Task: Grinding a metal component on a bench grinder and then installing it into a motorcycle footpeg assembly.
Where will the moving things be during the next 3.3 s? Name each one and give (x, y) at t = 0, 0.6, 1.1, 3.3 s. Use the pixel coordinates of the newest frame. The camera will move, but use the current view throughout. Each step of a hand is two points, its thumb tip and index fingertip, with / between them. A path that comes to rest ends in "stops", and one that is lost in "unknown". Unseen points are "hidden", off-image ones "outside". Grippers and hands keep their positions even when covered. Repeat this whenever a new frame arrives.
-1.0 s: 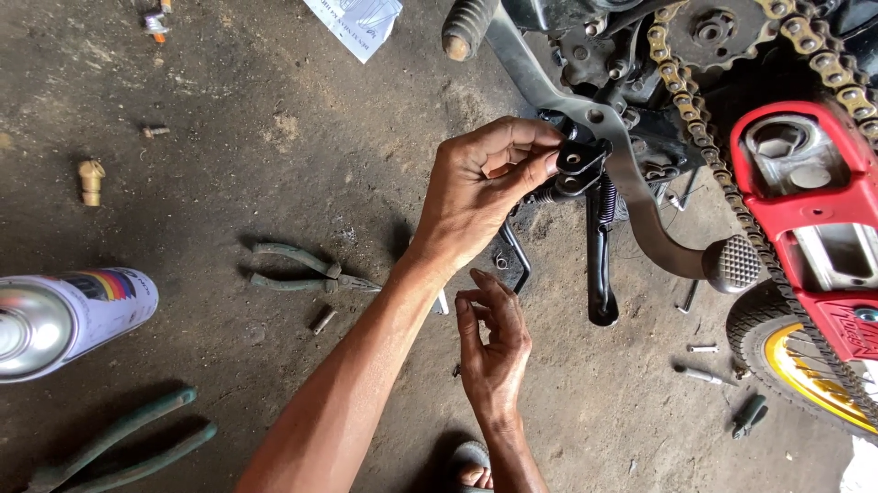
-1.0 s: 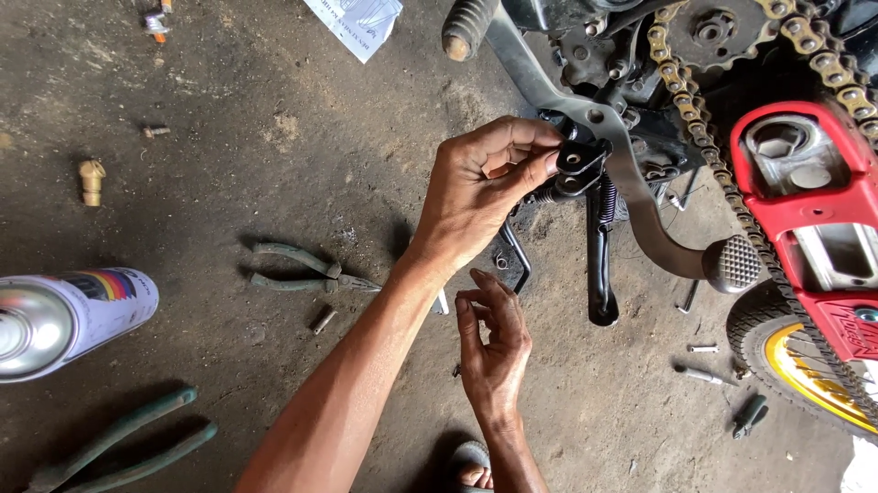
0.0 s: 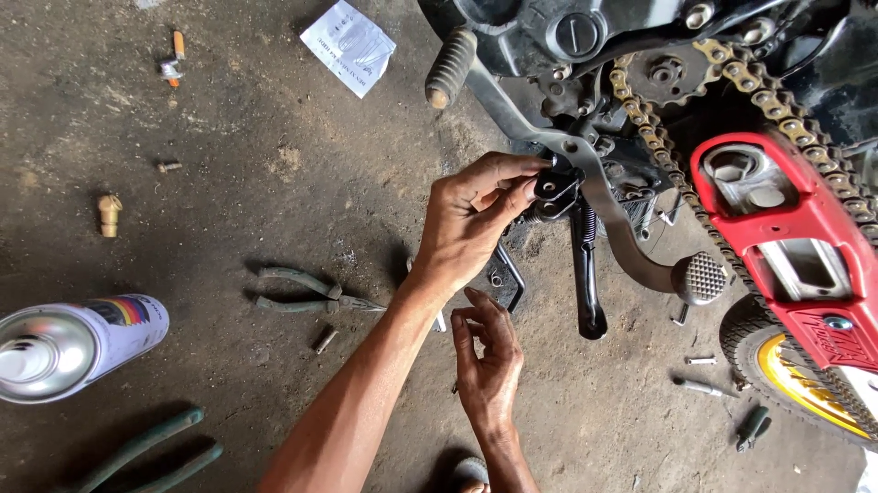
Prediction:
left hand: (535, 189)/(547, 165) (538, 194)/(546, 176) (543, 198)/(547, 181) (470, 357)/(463, 327)
right hand: (458, 319)/(467, 292) (463, 321)/(474, 292) (579, 217)/(601, 180) (574, 208)/(569, 168)

